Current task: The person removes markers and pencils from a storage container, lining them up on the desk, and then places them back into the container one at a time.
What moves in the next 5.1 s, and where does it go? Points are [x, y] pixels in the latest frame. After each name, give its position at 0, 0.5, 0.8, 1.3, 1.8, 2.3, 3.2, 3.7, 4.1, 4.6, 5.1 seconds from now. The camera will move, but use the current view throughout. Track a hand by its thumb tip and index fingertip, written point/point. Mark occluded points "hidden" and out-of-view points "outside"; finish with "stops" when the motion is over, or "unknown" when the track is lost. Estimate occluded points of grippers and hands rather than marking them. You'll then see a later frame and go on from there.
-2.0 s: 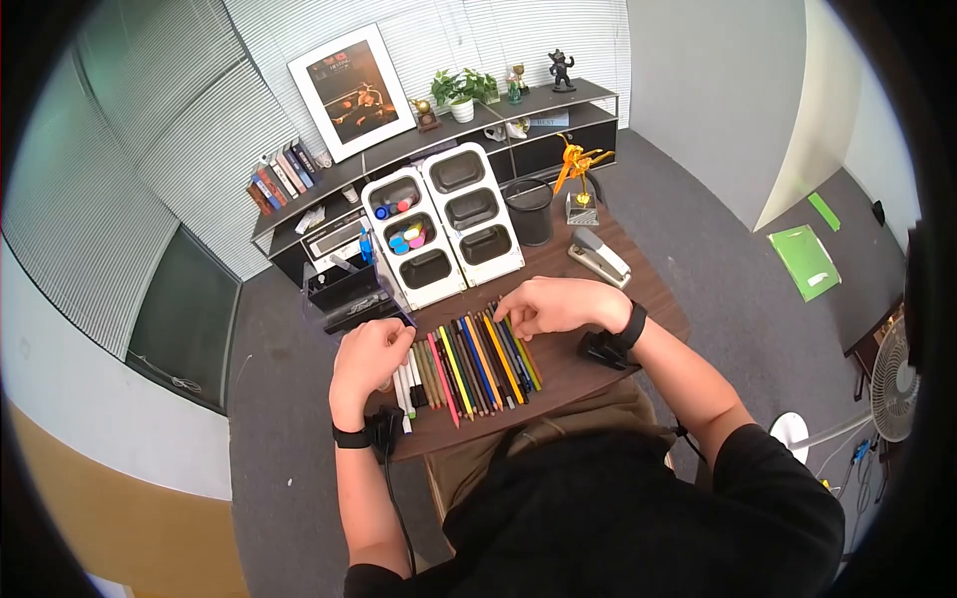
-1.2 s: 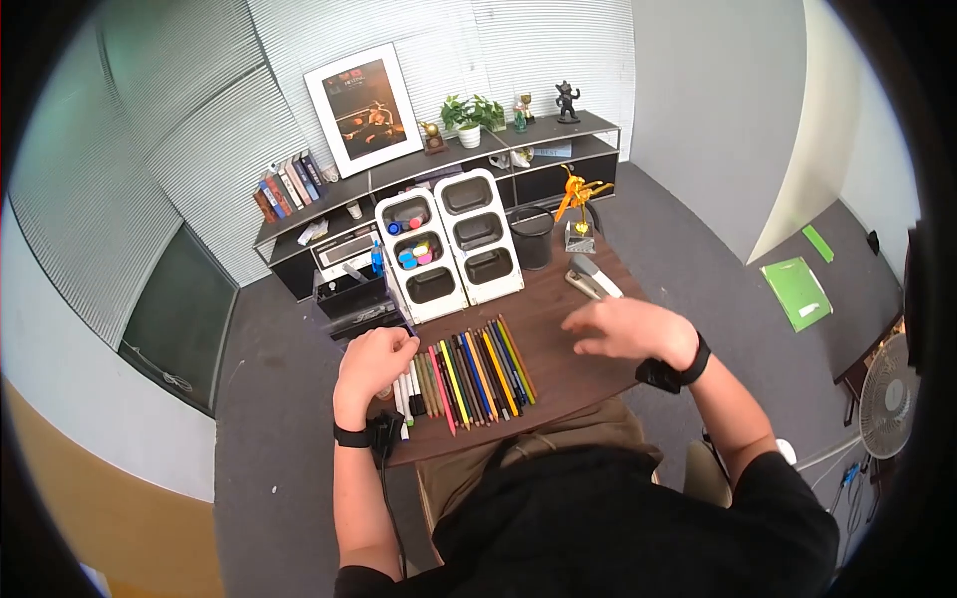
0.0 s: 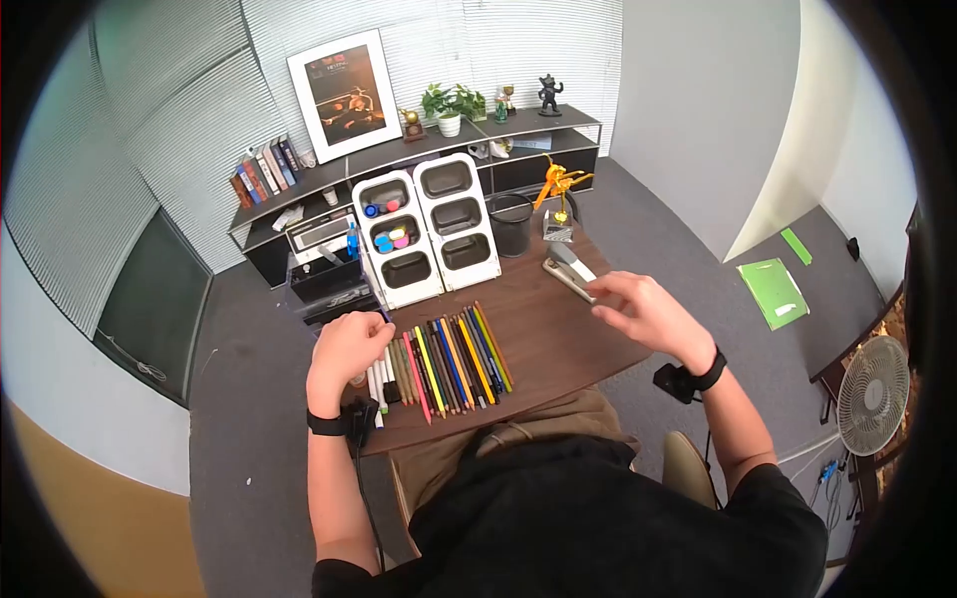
red and white marker: [392, 205] [392, 205] [392, 205] [392, 204] [410, 186] [531, 318] [509, 345] stops
right hand: [599, 313]/[589, 290] [520, 330]/[517, 267] [509, 308]/[507, 241] [425, 245]/[394, 223] [432, 212]/[406, 177] [523, 309]/[504, 280] [512, 333]/[503, 306] [516, 354]/[500, 333] [516, 359]/[498, 337] [483, 291]/[461, 268] [407, 238]/[383, 220]

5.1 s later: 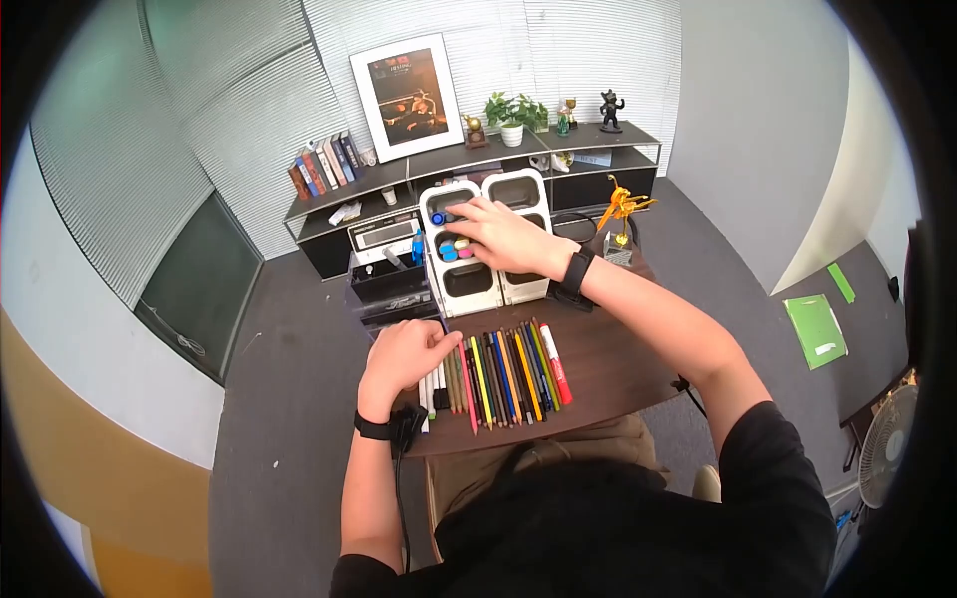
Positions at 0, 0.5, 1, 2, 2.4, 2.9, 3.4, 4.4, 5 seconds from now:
black marker: [450, 218] [510, 185] [600, 338] [565, 357] stops
blue marker: [438, 218] [438, 218] [438, 218] [438, 218] [438, 218] [438, 218] [454, 203] [592, 368] [595, 367]
right hand: [472, 249]/[449, 229] [521, 188]/[508, 160] [604, 299]/[590, 292] [571, 384]/[558, 356] [574, 378]/[563, 352] [489, 277]/[471, 253] [469, 229]/[452, 209] [591, 326]/[585, 322] [603, 327]/[597, 324]

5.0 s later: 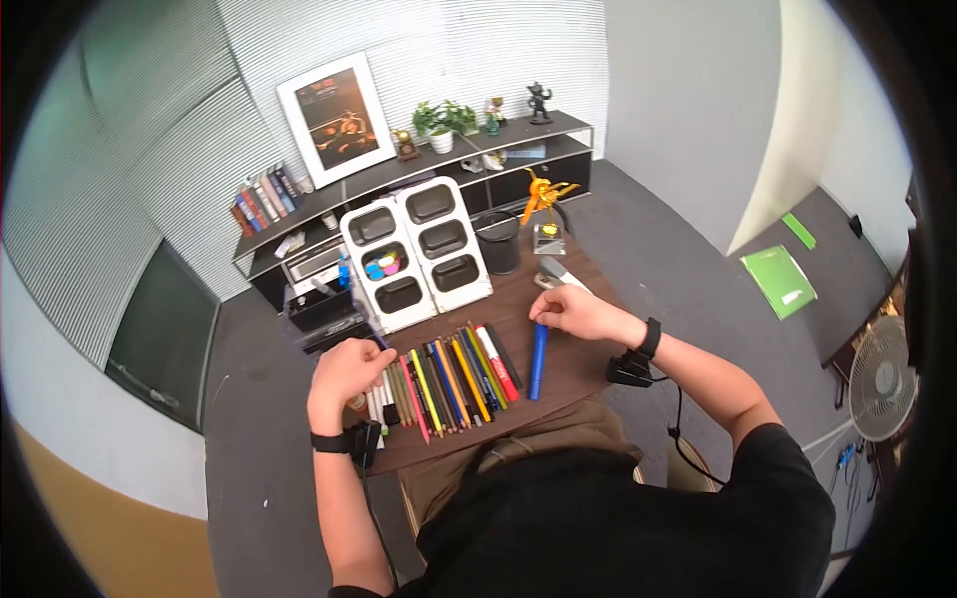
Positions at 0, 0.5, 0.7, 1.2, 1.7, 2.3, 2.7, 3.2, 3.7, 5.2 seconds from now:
blue marker: [538, 360] [564, 362] [543, 356] [530, 352] [513, 355] stops
right hand: [539, 320]/[533, 317] [566, 315]/[562, 314] [551, 313]/[546, 312] [533, 318]/[528, 309] [525, 365]/[510, 327] [522, 373]/[506, 326] [519, 373]/[507, 325] [520, 372]/[507, 323] [519, 373]/[507, 324] [450, 311]/[435, 281]

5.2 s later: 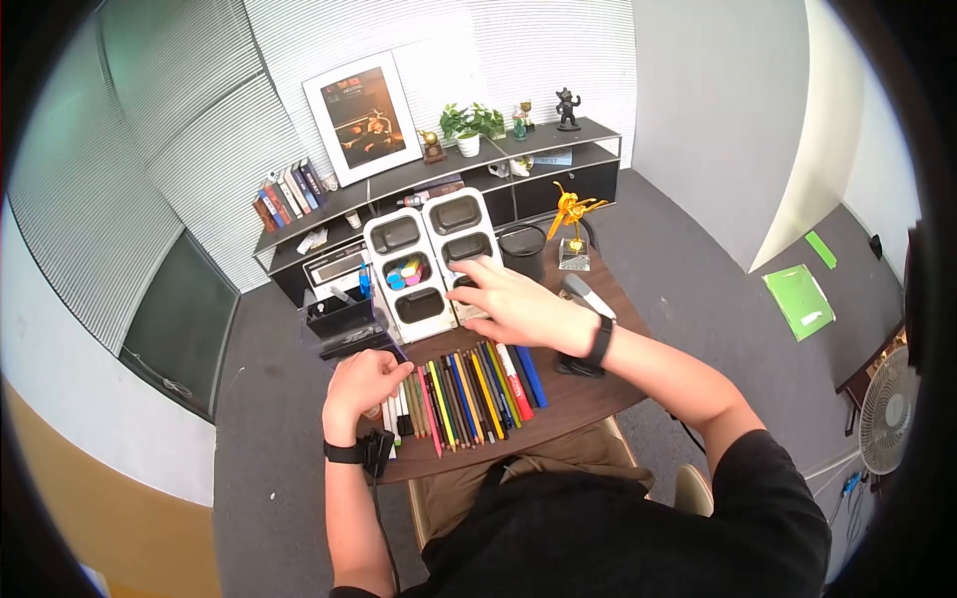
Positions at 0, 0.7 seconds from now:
right hand: [470, 328]/[456, 296] [439, 300]/[418, 284]

